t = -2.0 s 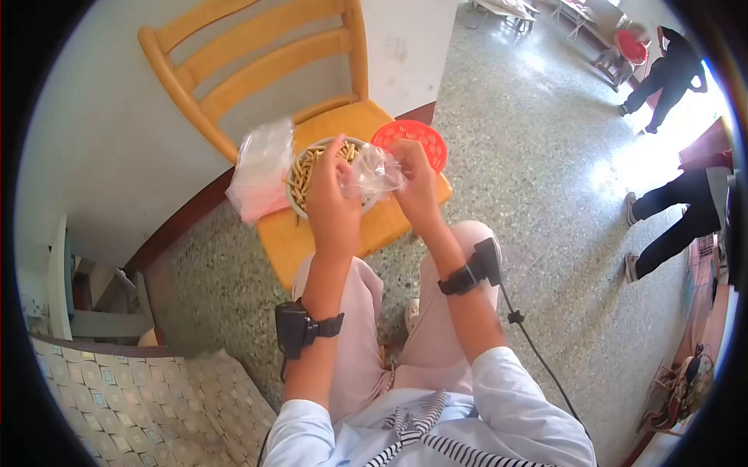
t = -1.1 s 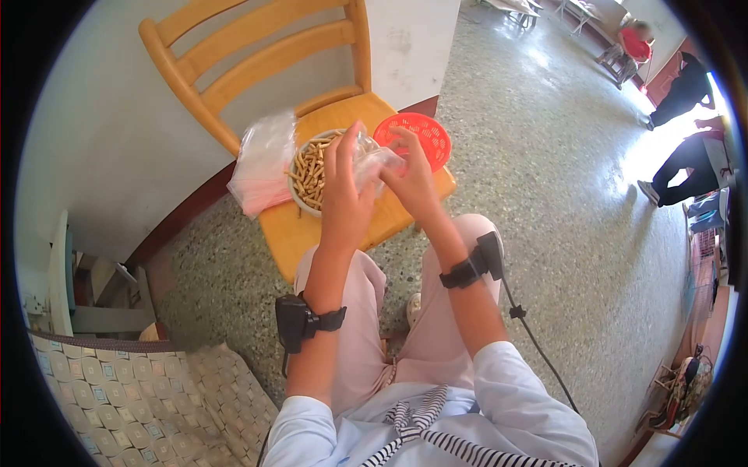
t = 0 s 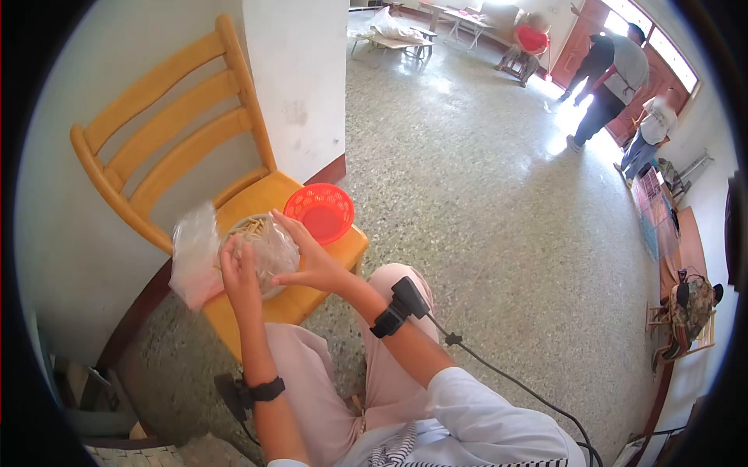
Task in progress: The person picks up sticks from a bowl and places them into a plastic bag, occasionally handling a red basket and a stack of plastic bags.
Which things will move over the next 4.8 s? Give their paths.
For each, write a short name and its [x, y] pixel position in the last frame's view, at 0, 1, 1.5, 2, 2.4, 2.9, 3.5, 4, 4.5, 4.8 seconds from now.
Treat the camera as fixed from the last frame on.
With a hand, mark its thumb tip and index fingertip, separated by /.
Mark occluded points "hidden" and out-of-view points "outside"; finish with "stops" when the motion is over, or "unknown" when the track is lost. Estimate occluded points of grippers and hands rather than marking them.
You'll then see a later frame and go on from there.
small clear zip bag: [269, 251] [263, 250] [267, 253] [245, 272] [244, 286] [209, 298] [214, 283] [214, 293] [229, 309] [230, 304]
left hand: [242, 246]/[236, 237] [223, 252]/[226, 246] [232, 252]/[232, 247] [200, 285]/[194, 276] [236, 286]/[228, 278] [190, 305]/[183, 298] [228, 284]/[204, 265] [222, 286]/[205, 268] [208, 291]/[197, 274] [205, 292]/[196, 278]
right hand: [272, 280]/[275, 210] [279, 259]/[281, 216] [287, 243]/[285, 217] [272, 270]/[263, 236] [255, 286]/[244, 265] [260, 268]/[252, 257] [280, 270]/[273, 254] [272, 252]/[274, 246] [275, 254]/[284, 246] [272, 256]/[285, 249]

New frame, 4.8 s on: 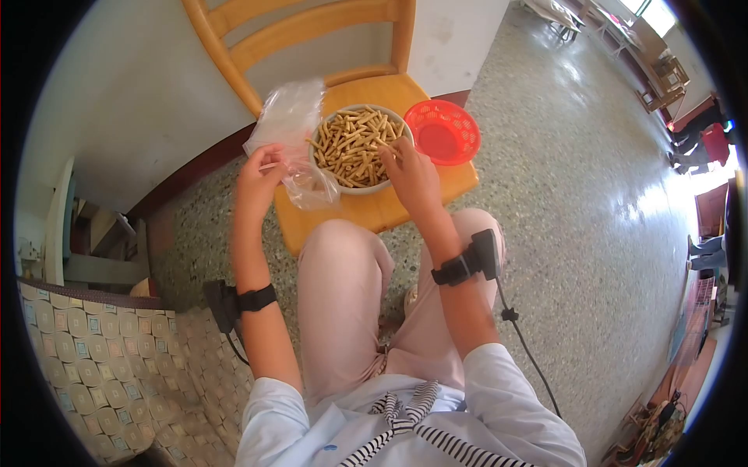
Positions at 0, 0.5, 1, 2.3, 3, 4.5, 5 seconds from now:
small clear zip bag: [310, 186] [338, 182] [334, 170] [313, 203] [321, 204] [325, 185] [324, 196]
short tan stick: [389, 148] [372, 169] [388, 149] [337, 186] hidden hidden hidden
short tan stick: hidden hidden hidden hidden [369, 164] [348, 173] [339, 176]
left hand: [287, 162]/[282, 146] [315, 151]/[305, 138] [296, 173]/[292, 174] [302, 187]/[295, 190] [315, 171]/[310, 177] [309, 165]/[304, 149] [312, 168]/[305, 158]
right hand: [381, 153]/[397, 151] [350, 177]/[363, 170] [370, 149]/[382, 153] [336, 192]/[334, 183] [368, 181]/[375, 170] [351, 173]/[344, 164] [346, 183]/[337, 177]

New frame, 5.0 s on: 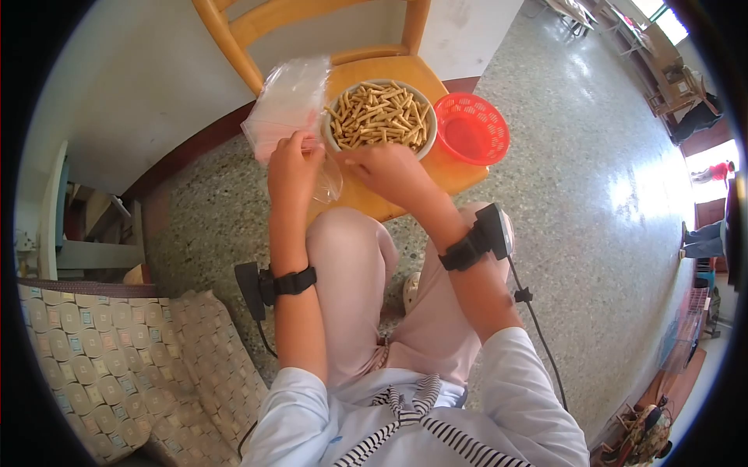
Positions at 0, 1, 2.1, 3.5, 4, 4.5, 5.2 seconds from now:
small clear zip bag: [326, 181] hidden [334, 184] [326, 159] [321, 163] [331, 169] hidden
short tan stick: hidden [375, 119] [373, 112] [334, 140] hidden hidden hidden
left hand: [315, 151]/[307, 139] [370, 130]/[372, 112] [349, 123]/[341, 111] [309, 140]/[311, 128] [313, 147]/[307, 137] [323, 152]/[321, 137] [364, 144]/[363, 120]
right hand: [352, 169]/[342, 162] [378, 129]/[379, 114] [382, 121]/[382, 108] [351, 151]/[338, 140] [383, 132]/[375, 119] [385, 139]/[384, 127] [395, 120]/[393, 113]

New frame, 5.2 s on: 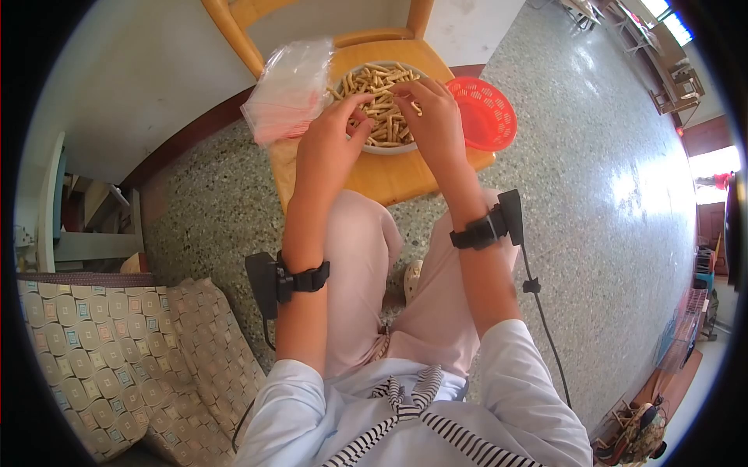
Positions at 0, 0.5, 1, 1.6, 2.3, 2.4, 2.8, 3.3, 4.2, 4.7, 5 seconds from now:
small clear zip bag: hidden hidden hidden [333, 149] [340, 146] [338, 144] [344, 145] [347, 146] [353, 150] stops
short tan stick: [387, 93] [363, 101] [368, 96] [355, 123] [342, 130] hidden hidden hidden hidden hidden hidden
left hand: [367, 125]/[367, 100] [364, 117]/[361, 94] [364, 106]/[360, 94] [336, 136]/[310, 100] [334, 119]/[326, 99] [326, 114]/[323, 96] [334, 127]/[327, 107] [344, 113]/[319, 87] [360, 118]/[364, 102] [370, 113]/[369, 96] [372, 114]/[372, 101]
right hand: [400, 101]/[398, 94] [376, 113]/[376, 105] [382, 108]/[383, 94] [372, 128]/[371, 120] [350, 143]/[343, 130] [349, 145]/[341, 126] [389, 115]/[385, 92] [391, 123]/[391, 114] [370, 121]/[367, 88] [381, 114]/[381, 102] [381, 115]/[379, 100]

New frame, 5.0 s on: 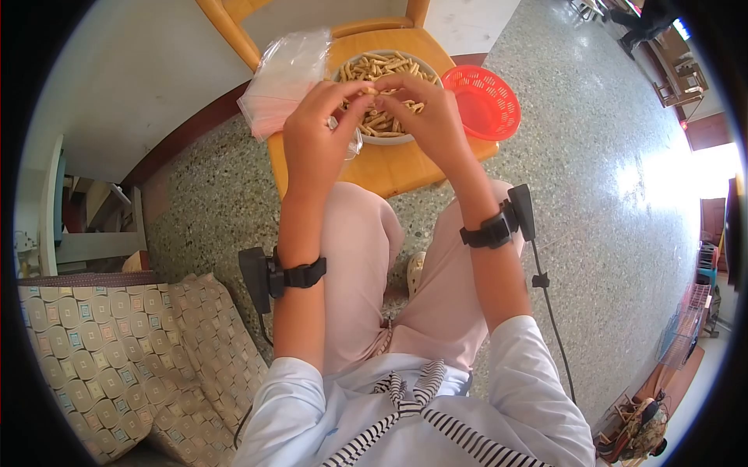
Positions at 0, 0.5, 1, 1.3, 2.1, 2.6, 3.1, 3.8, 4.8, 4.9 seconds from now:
small clear zip bag: [352, 142] [344, 138] [341, 134] [346, 131] [331, 134] [331, 115] [332, 112] [331, 113] [337, 108] [337, 107]
short tan stick: [370, 91] [352, 117] [345, 123] hidden hidden hidden hidden hidden hidden hidden
left hand: [370, 104]/[370, 90] [334, 114]/[309, 87] [328, 108]/[319, 88] [343, 105]/[341, 85] [317, 106]/[306, 83] [321, 95]/[301, 75] [330, 93]/[301, 79] [317, 95]/[299, 74] [339, 80]/[308, 56] [338, 78]/[306, 53]
right hand: [380, 104]/[377, 90] [364, 120]/[358, 113] [358, 126]/[355, 121] [352, 137]/[346, 121] [377, 133]/[397, 81] [371, 147]/[391, 77] [370, 130]/[383, 75] [397, 94]/[399, 90] [421, 91]/[428, 73] [433, 105]/[450, 77]

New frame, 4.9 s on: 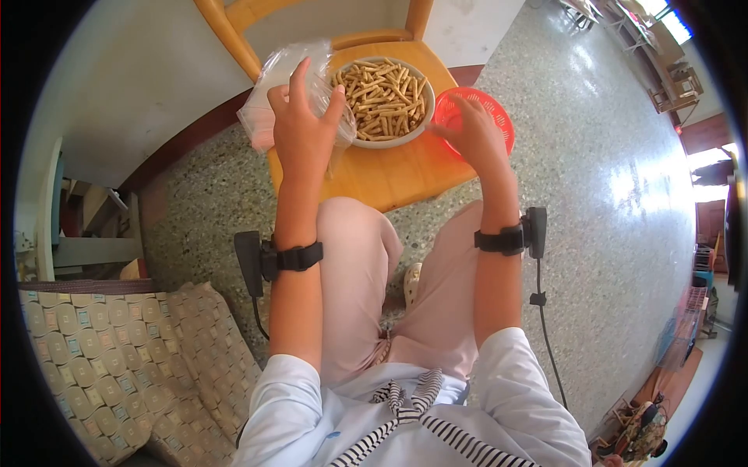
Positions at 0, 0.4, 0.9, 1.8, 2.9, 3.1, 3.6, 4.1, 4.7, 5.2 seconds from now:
small clear zip bag: [339, 123] [343, 118] [346, 124] [310, 68] [417, 126] [426, 130] [432, 134] [434, 128] [430, 124] [455, 116]
red plastic basket: [475, 124] [466, 100] [459, 86] stops
left hand: [340, 93]/[309, 67] [344, 90]/[336, 63] [348, 100]/[347, 84] [295, 46]/[290, 27] [392, 103]/[384, 117] [409, 113]/[393, 122] [406, 100]/[395, 105] [398, 107]/[392, 94] [376, 104]/[379, 94] [364, 103]/[364, 88]
right hand: [433, 120]/[449, 92] [458, 130]/[441, 113] [426, 95]/[424, 76] [394, 123]/[391, 116] [439, 127]/[429, 98] [455, 116]/[448, 87] [449, 144]/[452, 133] [446, 112]/[447, 103] [444, 80]/[439, 76] [470, 106]/[459, 99]

